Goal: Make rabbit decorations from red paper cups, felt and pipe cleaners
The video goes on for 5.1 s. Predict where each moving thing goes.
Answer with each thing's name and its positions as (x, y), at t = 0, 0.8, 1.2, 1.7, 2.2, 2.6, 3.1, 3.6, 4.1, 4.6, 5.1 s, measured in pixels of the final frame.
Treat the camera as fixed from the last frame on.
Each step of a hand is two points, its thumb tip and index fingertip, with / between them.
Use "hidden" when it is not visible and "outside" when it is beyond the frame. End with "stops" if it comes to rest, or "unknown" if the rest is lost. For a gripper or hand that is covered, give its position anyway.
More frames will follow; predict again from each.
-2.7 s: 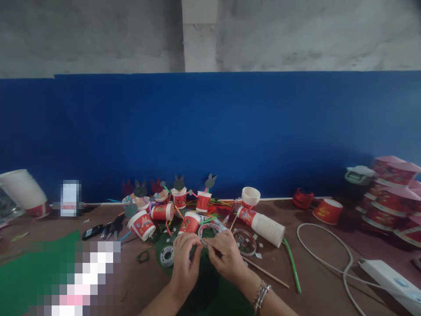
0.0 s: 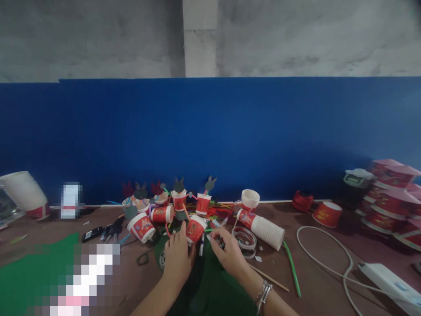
red paper cup with orange and green straw arms: (195, 229) (202, 238) (207, 243) (211, 245) (212, 247) (210, 248) (212, 254) (204, 241) (208, 243) stops
left hand: (191, 241)/(186, 223) (200, 251)/(197, 228) (204, 257)/(201, 231) (205, 261)/(203, 232) (207, 265)/(205, 235) (209, 264)/(204, 234) (208, 272)/(205, 239) (203, 252)/(195, 228) (196, 254)/(203, 232) (195, 255)/(206, 234) (197, 255)/(208, 234)
right hand: (213, 239)/(213, 242) (218, 227)/(219, 230) (216, 233)/(216, 235) (215, 233)/(219, 236) (214, 239)/(217, 239) (215, 242)/(215, 240) (217, 245)/(216, 245) (219, 230)/(218, 232) (215, 232)/(214, 239) (217, 234)/(215, 240) (218, 236)/(216, 241)

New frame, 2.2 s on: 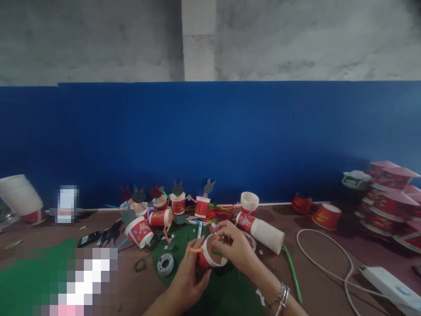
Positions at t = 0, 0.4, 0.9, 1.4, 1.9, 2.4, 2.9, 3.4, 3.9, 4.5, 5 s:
red paper cup with orange and green straw arms: (211, 252) (209, 253) (211, 259) (203, 245) (207, 248) (208, 248) (209, 249) stops
left hand: (206, 271)/(204, 240) (209, 269)/(203, 238) (207, 278)/(204, 243) (202, 257)/(194, 232) (195, 260)/(202, 237) (194, 260)/(205, 238) (196, 261)/(207, 239) stops
right hand: (213, 243)/(216, 244) (214, 246)/(214, 245) (216, 250)/(216, 250) (218, 234)/(217, 236) (214, 236)/(213, 244) (216, 238)/(214, 244) (217, 240)/(216, 246) (216, 239)/(216, 248) (217, 241)/(218, 250) (218, 242)/(217, 250) (219, 243)/(216, 250)

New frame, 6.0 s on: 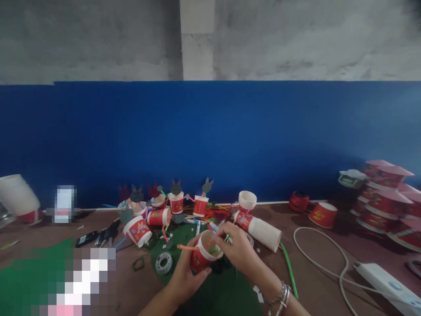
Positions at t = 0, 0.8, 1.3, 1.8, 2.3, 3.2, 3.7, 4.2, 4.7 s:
red paper cup with orange and green straw arms: (205, 251) (210, 252) (207, 258) (195, 245) (196, 244) (207, 249) stops
left hand: (206, 269)/(200, 236) (195, 233)/(202, 221) (199, 247)/(206, 243) (193, 233)/(193, 235) (194, 228)/(197, 226) (202, 233)/(201, 231) (204, 232)/(205, 225) (206, 238)/(208, 230) (200, 239)/(208, 229)
right hand: (215, 236)/(217, 243) (209, 229)/(211, 233) (208, 236)/(205, 239) (197, 273)/(193, 275) (203, 306)/(194, 300) (214, 226)/(207, 215) (212, 222)/(207, 221) (213, 220)/(209, 221) (214, 224)/(209, 225)

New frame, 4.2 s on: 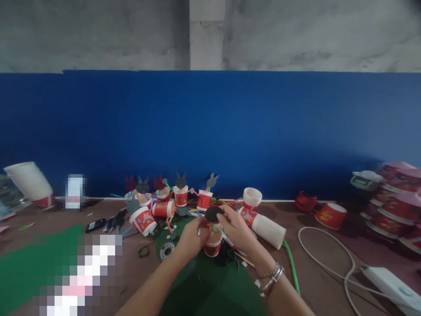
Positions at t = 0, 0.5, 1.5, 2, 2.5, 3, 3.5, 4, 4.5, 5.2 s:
red paper cup with orange and green straw arms: (212, 241) (211, 241) (212, 242) (211, 242) (210, 246) (209, 247) (184, 224) (187, 231) (191, 244) (195, 260)
round dark green felt piece: (213, 214) (211, 219) (208, 221) (208, 221) (208, 222) (206, 218) (179, 202) (183, 205) (188, 215) (195, 227)
left hand: (209, 231)/(212, 223) (204, 231)/(212, 223) (210, 230)/(212, 223) (209, 228)/(211, 225) (211, 228)/(213, 222) (209, 224)/(211, 224) (183, 205)/(184, 203) (186, 205)/(189, 203) unknown
right hand: (218, 214)/(214, 215) (218, 219)/(213, 219) (216, 220)/(215, 218) (216, 221)/(214, 219) (215, 221)/(214, 222) (215, 223)/(211, 221) (197, 254)/(193, 258) (193, 264)/(188, 261) (197, 260)/(187, 256) (212, 226)/(211, 225)

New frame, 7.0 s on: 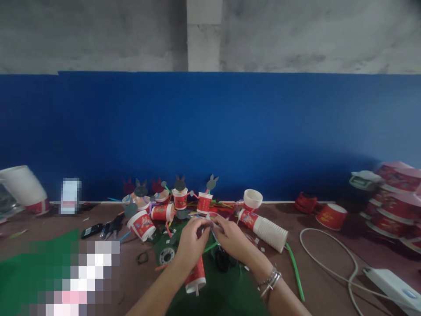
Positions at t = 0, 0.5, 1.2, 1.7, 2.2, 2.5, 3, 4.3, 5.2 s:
roll of white double-sided tape: (219, 233) (215, 227) (227, 216) (238, 228) (250, 241) stops
left hand: (209, 228)/(214, 223) (206, 224)/(209, 226) (202, 217)/(203, 221) (204, 229)/(208, 221) (206, 231)/(210, 223) (200, 226)/(197, 202) (205, 228)/(199, 206) (208, 223)/(208, 229) (206, 226)/(209, 230)
right hand: (216, 228)/(210, 226) (212, 225)/(209, 232) (222, 218)/(220, 224) (220, 221)/(219, 226) (211, 222)/(213, 227) (210, 224)/(214, 228) (209, 226)/(209, 230) (212, 219)/(210, 222) (211, 225)/(208, 231)

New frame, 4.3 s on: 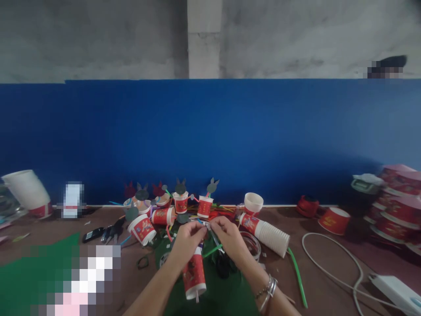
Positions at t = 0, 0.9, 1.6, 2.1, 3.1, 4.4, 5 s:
right hand: (212, 223)/(210, 226) (212, 229)/(209, 235) (213, 232)/(210, 239) stops

